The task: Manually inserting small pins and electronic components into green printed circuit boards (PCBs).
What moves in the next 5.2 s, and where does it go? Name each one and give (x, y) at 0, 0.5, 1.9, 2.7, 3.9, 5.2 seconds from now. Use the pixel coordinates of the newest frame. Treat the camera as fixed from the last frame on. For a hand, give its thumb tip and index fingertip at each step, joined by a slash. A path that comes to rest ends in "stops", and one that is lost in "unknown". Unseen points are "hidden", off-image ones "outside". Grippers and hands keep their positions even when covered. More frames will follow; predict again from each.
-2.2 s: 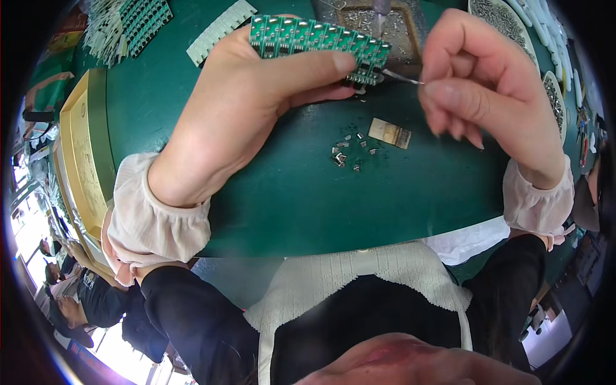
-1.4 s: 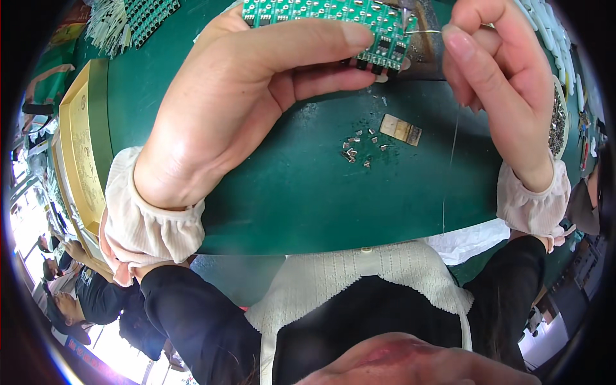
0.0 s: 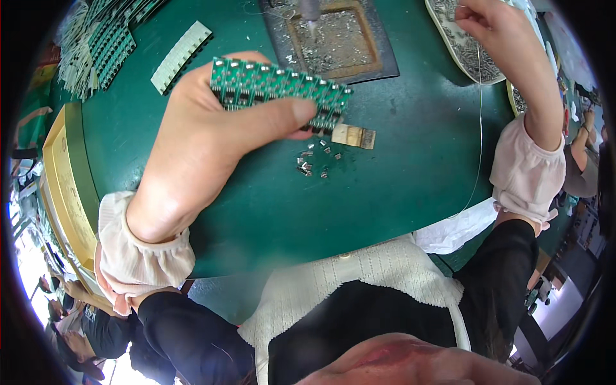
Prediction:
green printed circuit board panel: (281, 90) (314, 148) (369, 178) (368, 183) (284, 47) (285, 52)
thin silver solder wire: (479, 77) (491, 104) (407, 109) (419, 105) (367, 43) (462, 89)
left hand: (296, 111)/(295, 96) (321, 169)/(326, 155) (326, 183)/(343, 146) (331, 200)/(348, 163) (267, 58)/(286, 44) (283, 59)/(298, 45)
right hand: (465, 21)/(467, 16) (469, 22)/(473, 22) (391, 141)/(389, 123) (393, 138)/(393, 118) (383, 56)/(400, 49) (437, 4)/(443, 15)

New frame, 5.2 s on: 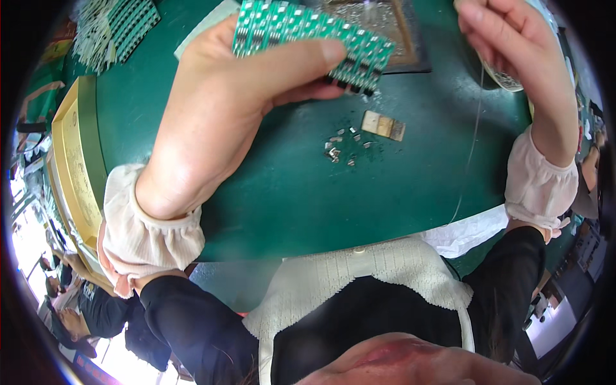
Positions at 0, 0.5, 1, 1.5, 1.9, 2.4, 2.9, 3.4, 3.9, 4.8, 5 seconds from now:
green printed circuit board panel: (313, 34) (328, 119) (389, 153) (385, 153) (383, 151) (385, 146) (388, 141) (381, 146) (388, 152) (312, 30) (312, 30)
thin silver solder wire: (480, 87) (507, 114) (478, 87) (504, 114) (504, 115) (506, 116) (498, 124) (445, 100) (427, 106) (401, 26) (397, 18)
left hand: (311, 39)/(325, 29) (338, 142)/(335, 127) (355, 154)/(382, 130) (347, 164)/(377, 141) (343, 163)/(371, 136) unknown
right hand: (460, 3)/(465, 14) (493, 33)/(495, 30) (460, 37)/(464, 32) (489, 22)/(494, 18) (490, 23)/(495, 19) (473, 8)/outside (460, 10)/(473, 14) (390, 130)/(395, 119) (398, 133)/(398, 103) (410, 49)/(429, 40) (409, 35)/(432, 30)

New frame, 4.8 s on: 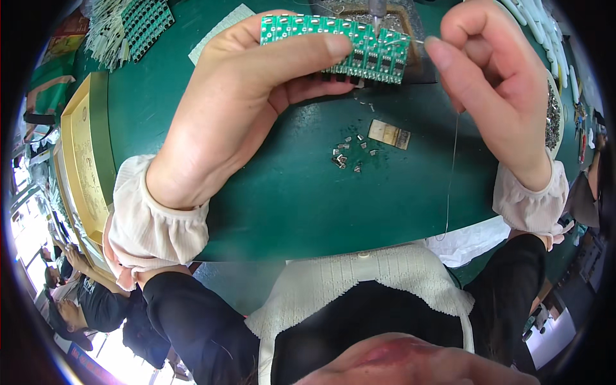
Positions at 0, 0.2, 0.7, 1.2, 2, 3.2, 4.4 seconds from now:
green printed circuit board panel: (337, 40) (336, 40) (337, 36) (341, 51) (353, 130) (400, 152) (398, 157)
thin silver solder wire: (419, 41) (416, 34) (410, 38) (481, 141) (515, 124) (424, 119) (422, 122)
left hand: (312, 38)/(328, 31) (303, 32)/(323, 27) (291, 29)/(321, 21) (323, 45)/(335, 40) (357, 141)/(354, 135) (352, 162)/(379, 135) (354, 160)/(379, 138)
right hand: (426, 64)/(444, 56) (427, 50)/(447, 46) (417, 54)/(440, 46) (466, 29)/(473, 27) (494, 38)/(499, 40) (420, 141)/(415, 118) (421, 141)/(418, 113)

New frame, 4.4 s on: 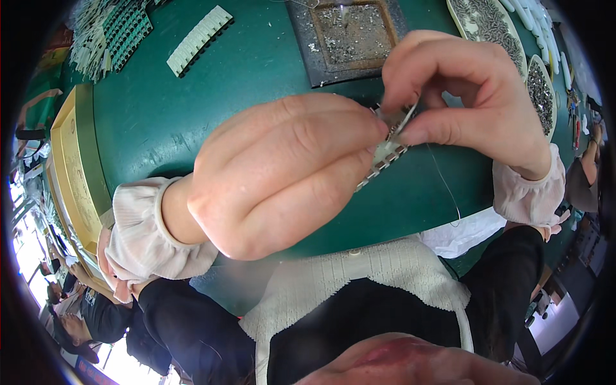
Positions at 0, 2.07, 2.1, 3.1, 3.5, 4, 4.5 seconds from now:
green printed circuit board panel: (383, 154) (389, 166) (388, 167) (388, 144) (387, 163) (354, 99) (344, 40)
thin silver solder wire: (408, 116) (414, 108) (416, 110) (427, 96) (422, 99) (417, 18) (398, 22)
left hand: (337, 159)/(361, 136) (345, 166)/(358, 155) (348, 171)/(361, 163) (337, 147)/(362, 130) (338, 161)/(367, 144) (328, 119)/(350, 101) (283, 23)/(307, 11)
right hand: (408, 136)/(403, 107) (402, 154)/(397, 130) (404, 157)/(399, 137) (410, 126)/(408, 108) (403, 139)/(405, 121) (407, 35)/(418, 24) (428, 38)/(433, 30)

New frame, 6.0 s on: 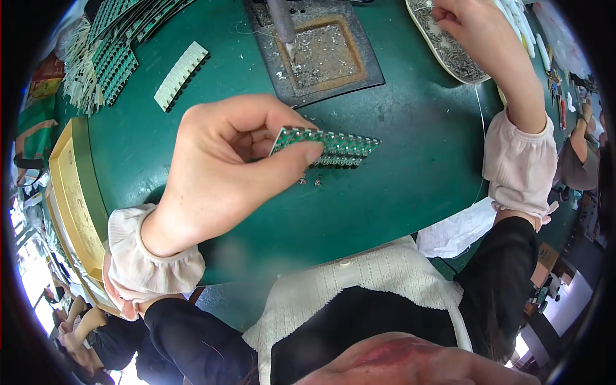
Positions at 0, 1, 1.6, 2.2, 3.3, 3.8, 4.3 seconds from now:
green printed circuit board panel: (327, 147) (352, 154) (358, 145) (312, 79) (315, 89) (333, 144) (336, 159)
thin silver solder wire: (479, 106) (360, 125) (377, 74) (357, 50) (408, 30) (474, 97) (479, 106)
left hand: (302, 155)/(305, 145) (300, 172)/(324, 145) (306, 174)/(331, 162) (254, 69)/(272, 68) (265, 80)/(276, 82) (301, 153)/(301, 144) (305, 170)/(312, 161)
right hand: (445, 19)/(450, 20) (376, 139)/(365, 126) (398, 81)/(402, 57) (393, 63)/(397, 47) (439, 31)/(440, 16) (442, 20)/(444, 17) (443, 18)/(445, 18)

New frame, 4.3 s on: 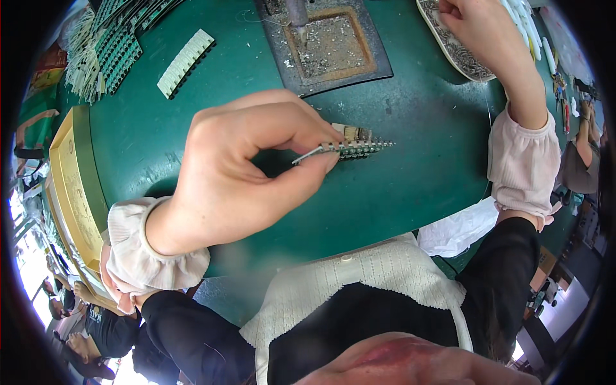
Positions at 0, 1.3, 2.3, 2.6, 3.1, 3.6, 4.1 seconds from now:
green printed circuit board panel: (345, 149) (356, 145) (364, 134) (341, 103) (330, 60) (324, 60) (340, 99)
thin silver solder wire: (487, 106) (397, 114) (379, 96) (384, 35) (370, 32) (369, 32) (475, 58)
left hand: (312, 159)/(319, 151) (311, 145)/(332, 133) (313, 158)/(335, 146) (305, 118)/(306, 106) (258, 52)/(264, 58) (247, 44)/(258, 52) (296, 98)/(283, 99)
right hand: (454, 16)/(456, 16) (378, 136)/(375, 120) (383, 105)/(379, 86) (419, 64)/(417, 48) (406, 65)/(404, 46) (399, 67)/(396, 48) (457, 14)/(459, 3)

